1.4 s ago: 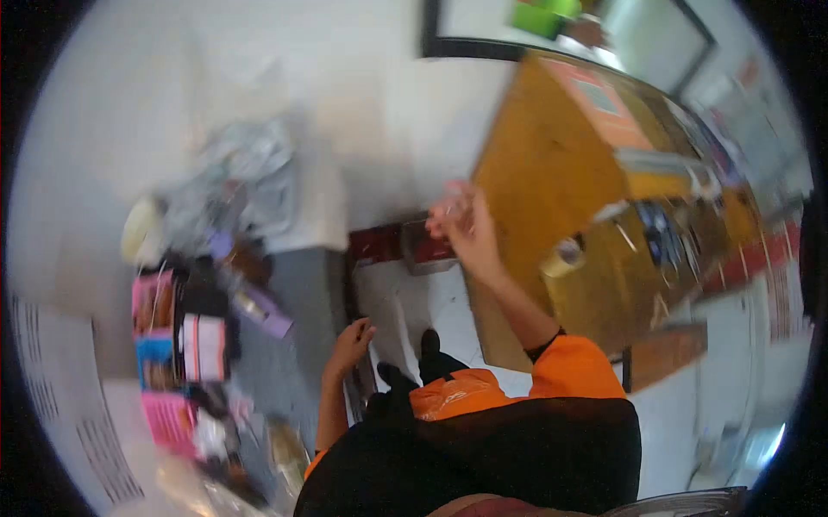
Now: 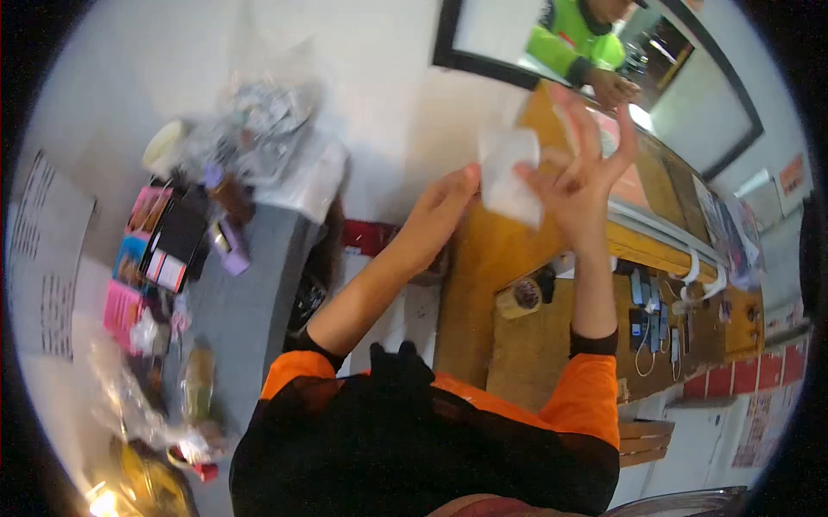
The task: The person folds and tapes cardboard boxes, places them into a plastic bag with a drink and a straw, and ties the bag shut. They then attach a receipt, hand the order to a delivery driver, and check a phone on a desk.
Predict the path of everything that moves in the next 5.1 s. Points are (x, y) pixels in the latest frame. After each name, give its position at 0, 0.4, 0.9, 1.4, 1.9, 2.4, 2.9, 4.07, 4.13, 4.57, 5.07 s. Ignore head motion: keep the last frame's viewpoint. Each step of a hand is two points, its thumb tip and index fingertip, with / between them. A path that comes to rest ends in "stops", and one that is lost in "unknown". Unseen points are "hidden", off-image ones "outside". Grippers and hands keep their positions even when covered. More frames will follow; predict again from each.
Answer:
white paper receipt: (510, 176) (172, 366) (174, 473) (201, 444) (197, 444) (194, 446) (202, 450) hidden hidden (621, 72) (637, 92)
clear plastic bag with cardboard boxes: (194, 443) (194, 443) (194, 443) (194, 443) (192, 444) (202, 440) (200, 446) hidden hidden (622, 92) (630, 113)
bagged green drink cup: (198, 381) (198, 381) (198, 381) (198, 381) (198, 381) (198, 381) (198, 381) hidden hidden (633, 139) (624, 139)
left hand: (479, 174)/(495, 171) (161, 361)/(156, 338) (161, 470)/(159, 462) (192, 444)/(192, 442) (204, 444)/(176, 450) (205, 445)/(177, 449) (206, 467)/(216, 451) unknown
right hand: (528, 158)/(620, 103) (180, 361)/(174, 287) (183, 480)/(156, 447) (201, 447)/(182, 425) (206, 432)/(194, 417) (225, 435)/(232, 430) (184, 446)/(177, 439) unknown

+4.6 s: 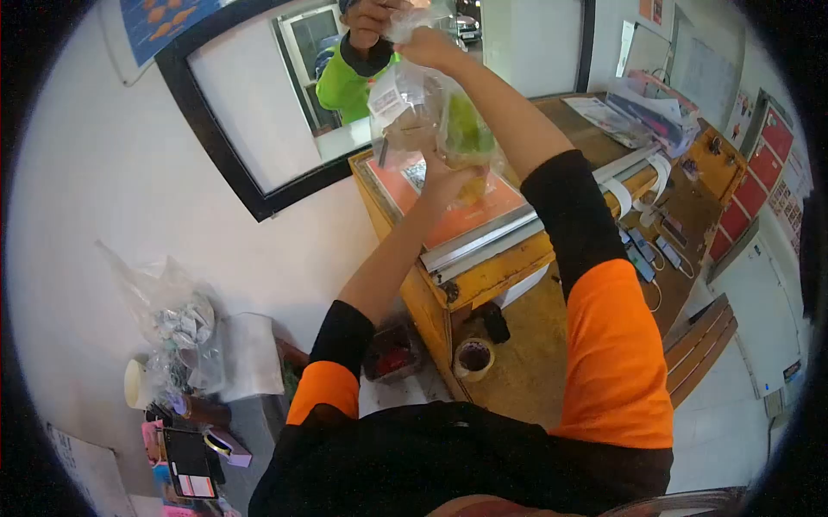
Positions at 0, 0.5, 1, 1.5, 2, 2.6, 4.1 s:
white paper receipt: (391, 96) (403, 111) hidden hidden hidden hidden hidden
clear plastic bag with cardboard boxes: (408, 114) (427, 148) (444, 108) (677, 176) hidden hidden hidden
bagged green drink cup: (467, 136) (459, 152) (444, 138) (570, 147) hidden hidden hidden
smartphone with white screen and cable: (670, 253) (670, 253) (670, 253) (670, 253) (670, 253) (670, 253) (689, 234)
left hand: (483, 168)/(445, 134) (486, 177)/(467, 162) (468, 171)/(452, 154) (626, 209)/(602, 193) (633, 316)/(623, 292) (631, 309)/(622, 279) (689, 284)/(683, 278)
right hand: (389, 50)/(410, 45) (479, 94)/(489, 91) (614, 466)/(607, 464) (678, 435)/(672, 437) (655, 366)/(648, 367) (679, 327)/(678, 328) (692, 232)/(681, 234)

